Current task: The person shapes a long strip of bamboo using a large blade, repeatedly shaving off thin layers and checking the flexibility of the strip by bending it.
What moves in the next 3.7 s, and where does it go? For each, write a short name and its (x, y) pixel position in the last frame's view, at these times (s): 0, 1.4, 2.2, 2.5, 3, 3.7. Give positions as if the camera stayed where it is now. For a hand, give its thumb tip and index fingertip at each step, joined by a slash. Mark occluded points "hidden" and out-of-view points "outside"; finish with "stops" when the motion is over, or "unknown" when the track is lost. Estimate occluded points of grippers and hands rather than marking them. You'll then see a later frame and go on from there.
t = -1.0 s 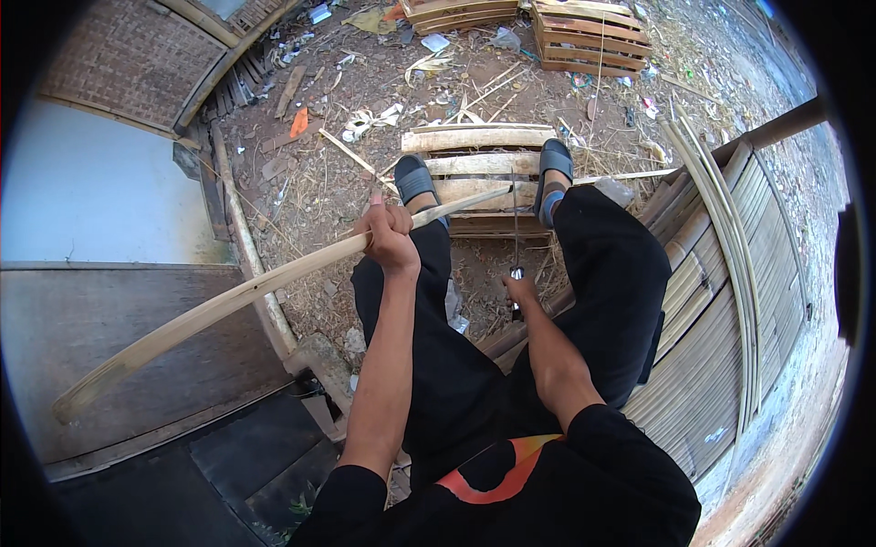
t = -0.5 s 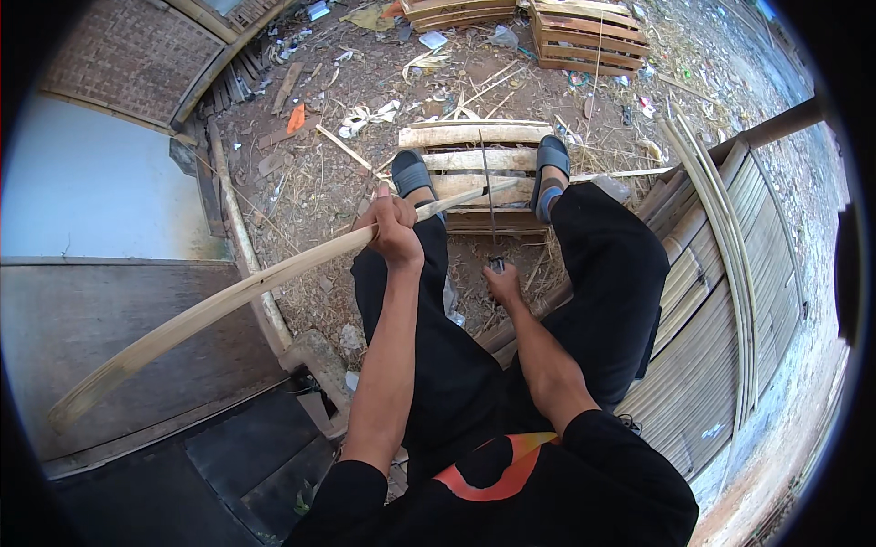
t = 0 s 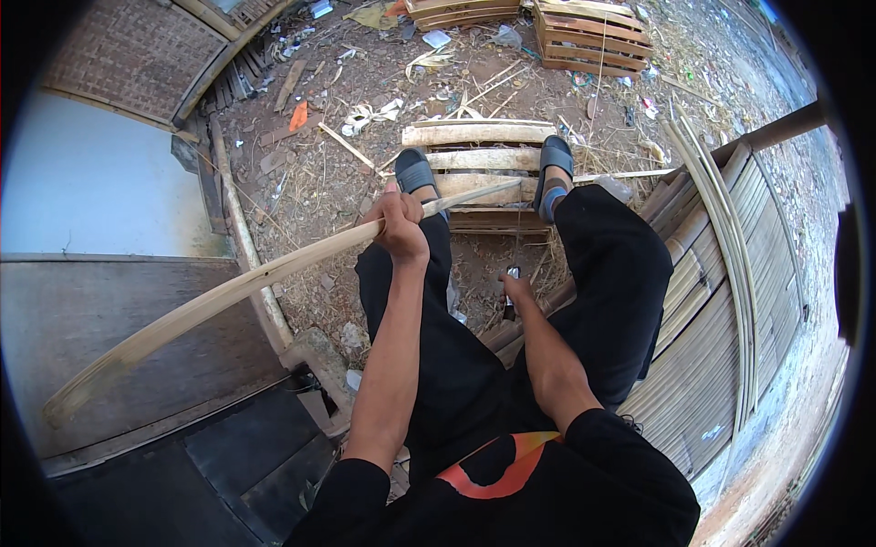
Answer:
machete with dark blade: (517, 249) (492, 201) (469, 189) (483, 204) (440, 189) (516, 240)
right hand: (500, 276)/(504, 283) (485, 263)/(494, 271) (467, 258)/(480, 265) (481, 263)/(490, 270) (464, 258)/(476, 265) (497, 264)/(499, 270)

